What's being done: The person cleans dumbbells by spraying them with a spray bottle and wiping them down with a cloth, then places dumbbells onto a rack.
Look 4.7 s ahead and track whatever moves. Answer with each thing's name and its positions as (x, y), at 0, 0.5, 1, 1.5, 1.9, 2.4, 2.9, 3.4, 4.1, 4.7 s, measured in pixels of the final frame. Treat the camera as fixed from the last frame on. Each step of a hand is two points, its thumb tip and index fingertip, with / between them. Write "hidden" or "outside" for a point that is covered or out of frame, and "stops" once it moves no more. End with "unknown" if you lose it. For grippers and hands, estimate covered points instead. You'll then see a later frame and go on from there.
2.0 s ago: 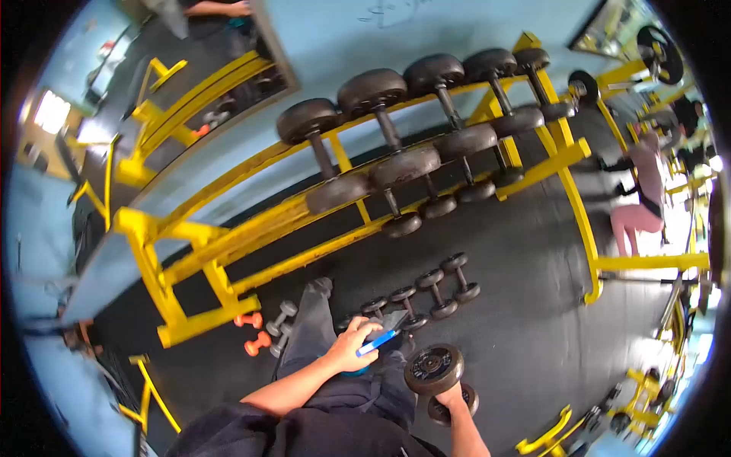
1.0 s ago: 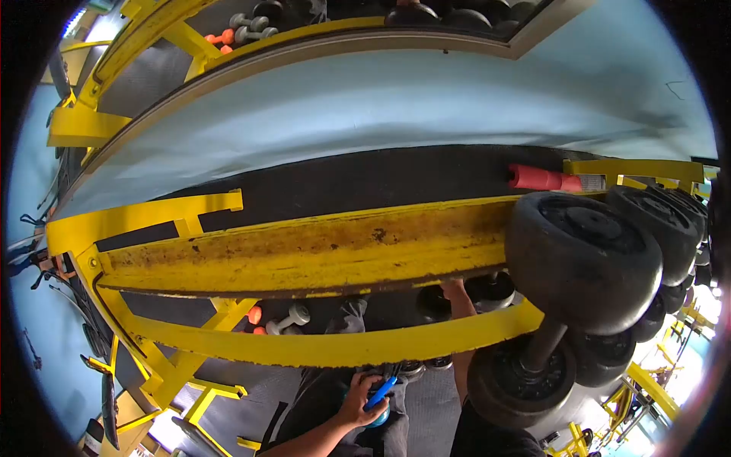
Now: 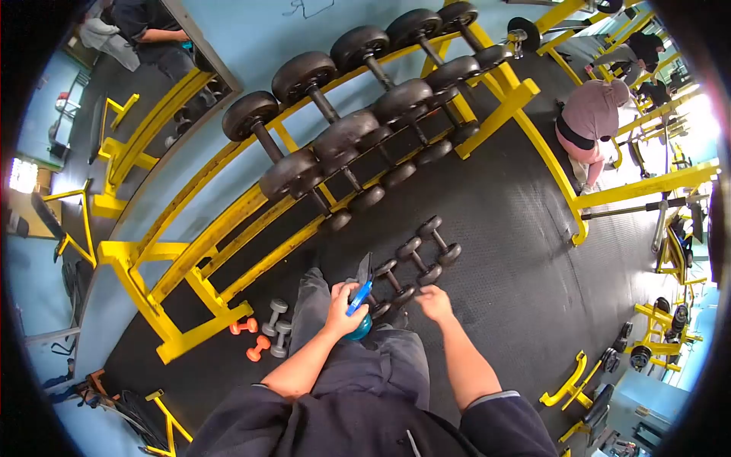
blue spray bottle: (358, 318) (419, 361) (395, 420) outside (457, 425) (460, 411) (425, 390) (393, 386) (394, 361) (387, 391)
grey and blue cloth: (364, 270) (434, 314) (373, 390) (407, 429) (467, 364) (447, 386) (417, 370) (372, 369) (383, 346) (376, 383)
black dumbbell: (418, 262) (418, 262) (418, 262) (418, 262) (418, 262) (418, 262) (418, 262) (418, 262) (417, 261) (437, 317)
left hand: (366, 309)/(357, 287) (433, 351)/(426, 327) (398, 411)/(376, 401) (432, 453)/(404, 450) (456, 416)/(442, 411) (455, 401)/(439, 400) (426, 382)/(417, 376) (394, 376)/(384, 372) (392, 354)/(383, 350) (380, 385)/(370, 386)
right hand: (417, 300)/(422, 292) (473, 373)/(474, 375) (417, 372)/(413, 360) (408, 413)/(405, 407) (471, 360)/(465, 358) (451, 384)/(447, 378) (410, 360)/(417, 362) (365, 356)/(370, 361) (429, 274)/(425, 270) (443, 311)/(436, 308)

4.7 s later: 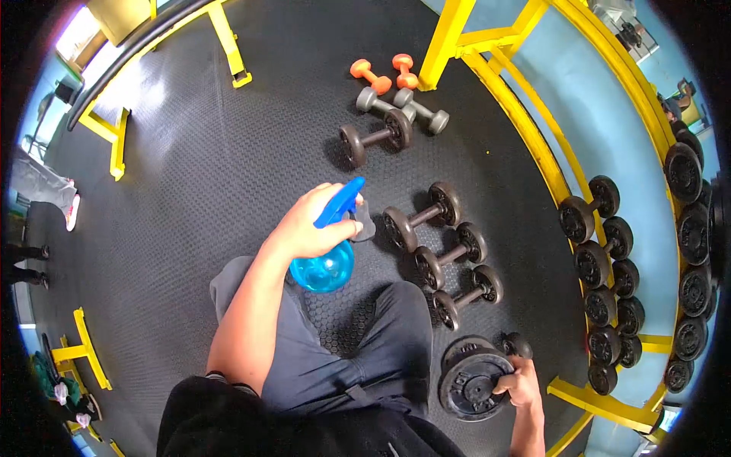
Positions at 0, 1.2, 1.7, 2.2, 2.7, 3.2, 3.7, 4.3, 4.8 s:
blue spray bottle: (326, 249) (278, 264) (328, 309) (322, 327) (294, 290) (280, 275) (275, 269) (271, 260) (272, 266)
grey and blue cloth: (363, 223) hidden (388, 302) (410, 268) (371, 251) (364, 270) (382, 274) (400, 277) (381, 238)
black dumbbell: (475, 377) (361, 264) (351, 257) stops
left hand: (356, 232)/(356, 207) (308, 245)/(312, 223) (355, 286)/(356, 276) (341, 301)/(333, 299) (304, 254)/(297, 234) (292, 234)/(283, 216) (281, 230)/(273, 208) (279, 224)/(273, 202) (283, 235)/(280, 213)
right hand: (499, 387)/(496, 372) (378, 263)/(371, 250) (407, 299)/(410, 279) (410, 284)/(415, 265) (371, 282)/(378, 259) (371, 307)/(368, 280) (321, 244)/(318, 242) (399, 284)/(400, 281) (388, 226)/(368, 229)

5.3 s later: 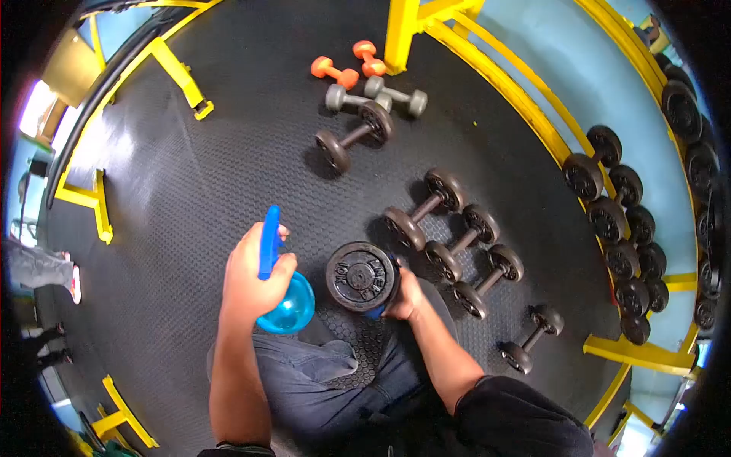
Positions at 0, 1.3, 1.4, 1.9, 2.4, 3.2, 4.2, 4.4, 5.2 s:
blue spray bottle: (282, 291) (305, 267) (305, 273) (311, 286) (289, 267) (285, 296) (284, 325) stops
grey and blue cloth: (383, 306) (365, 295) (380, 277) (353, 315) (360, 248) (370, 248) (357, 247) (362, 244) (379, 233)
black dumbbell: (362, 278) (362, 269) (363, 270) (361, 278) (361, 269) (349, 266) (351, 266) (352, 266) (342, 263)
left hand: (285, 257)/(279, 236) (310, 239)/(305, 221) (310, 245)/(305, 226) (320, 260)/(313, 240) (291, 246)/(284, 228) (294, 262)/(282, 246) (292, 289)/(278, 273) (287, 290)/(274, 274) (290, 290)/(279, 266)
right hand: (391, 261)/(365, 267) (370, 327)/(365, 298) (377, 300)/(377, 270) (371, 264)/(354, 268) (357, 259)/(342, 261) (358, 239)/(387, 234) (338, 280)/(336, 258) (342, 285)/(343, 274) (380, 251)/(380, 247)

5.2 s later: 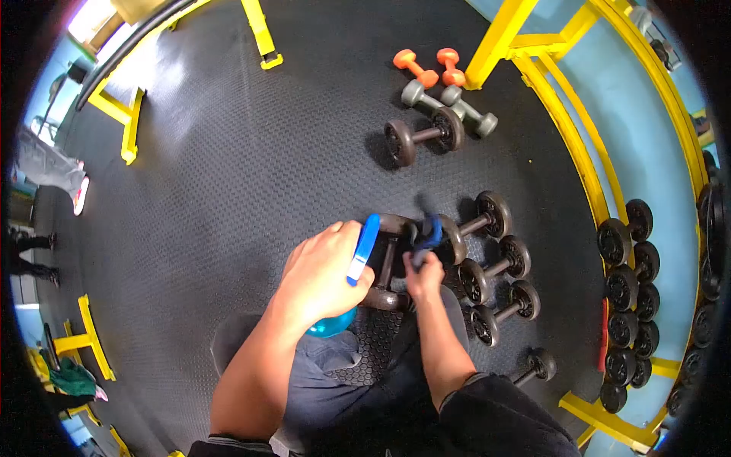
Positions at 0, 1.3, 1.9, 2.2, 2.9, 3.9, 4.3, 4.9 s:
blue spray bottle: (338, 306) (345, 311) (330, 322) (334, 321) (327, 322) (324, 307) (326, 317) (328, 320)
grey and blue cloth: (426, 236) (406, 252) (371, 234) (428, 215) (369, 206) (355, 208) (393, 224) (381, 216)
black dumbbell: (388, 263) (388, 263) (388, 253) (382, 259) (364, 256) (363, 249) (362, 260) (364, 258)
left hand: (360, 270)/(354, 241) (390, 301)/(385, 282) (385, 313)/(379, 293) (390, 313)/(386, 290) (383, 309)/(379, 290) (386, 301)/(382, 280) (389, 308)/(382, 286) (389, 308)/(381, 287)
right hand: (422, 254)/(422, 251) (408, 246)/(405, 243) (359, 258)/(363, 255) (403, 242)/(410, 229) (387, 214)/(397, 218) (352, 200)/(356, 207) (384, 217)/(391, 220) (372, 208)/(383, 206)

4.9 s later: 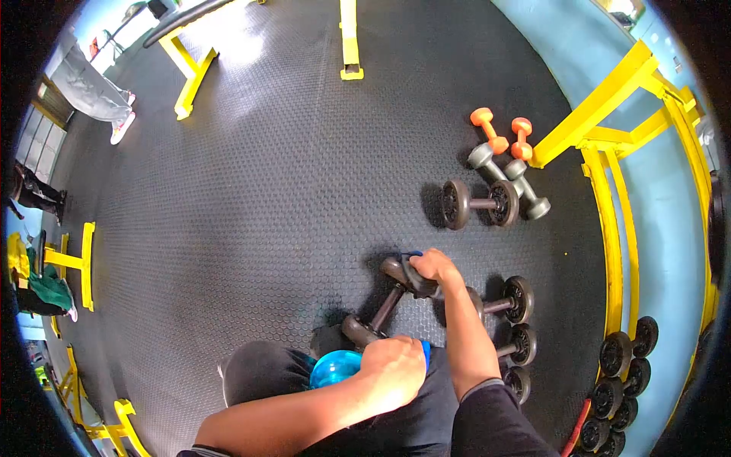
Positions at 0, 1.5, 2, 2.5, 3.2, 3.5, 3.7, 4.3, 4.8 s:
blue spray bottle: (343, 369) (428, 383) (355, 351) (350, 365) outside hidden hidden hidden hidden
grey and blue cloth: (416, 272) (468, 316) (355, 287) (345, 325) (402, 393) outside hidden hidden hidden
black dumbbell: (386, 306) (406, 291) (406, 291) (383, 301) (460, 392) outside outside hidden hidden
left hand: (404, 376)/(403, 354) (463, 358)/(468, 326) (368, 334)/(364, 301) (361, 356)/(352, 333) outside/(402, 420) unknown
right hand: (410, 262)/(421, 262) (437, 358)/(434, 356) (362, 321)/(373, 320) (385, 303)/(390, 308) (423, 386)/(418, 401) outside outside unknown

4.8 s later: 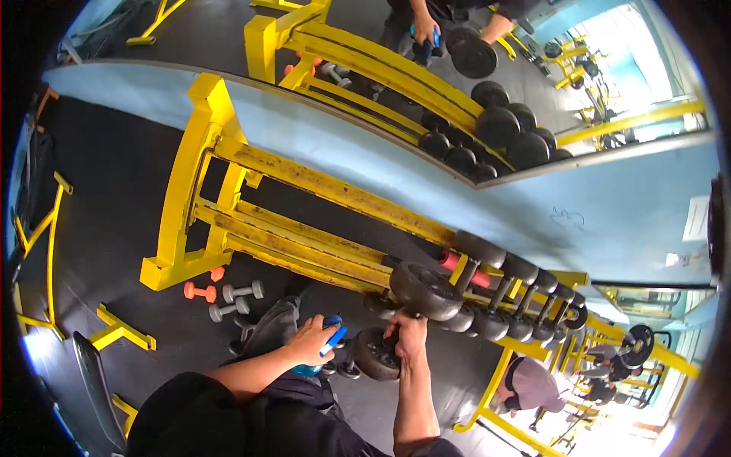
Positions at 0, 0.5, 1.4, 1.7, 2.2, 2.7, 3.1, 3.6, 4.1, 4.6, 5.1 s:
blue spray bottle: (318, 356) (327, 341) (351, 369) (364, 427) outside outside outside outside (319, 448) (294, 432) (304, 436)
grey and blue cloth: (332, 323) (345, 315) (381, 341) (394, 406) outside outside outside (377, 455) (310, 426) (280, 415) (288, 417)
black dumbbell: (404, 321) (416, 264) stops
black dumbbell: (242, 336) (242, 336) (242, 336) (242, 336) (242, 336) (242, 336) (242, 336) (242, 336) (242, 336) (242, 336) (258, 369)
left hand: (331, 355)/(338, 328) (343, 346)/(350, 321) (367, 371)/(383, 347) (376, 428)/(390, 410) outside outside outside outside (324, 444)/(320, 434) (294, 427)/(287, 419) (302, 428)/(298, 421)
right hand: (392, 316)/(394, 320) (408, 261)/(408, 263) (415, 383)/(421, 378) (396, 437)/(400, 431) outside/(381, 452) outside outside (379, 456)/(381, 453) (319, 423)/(319, 426) (249, 369)/(247, 357) (258, 376)/(256, 369)

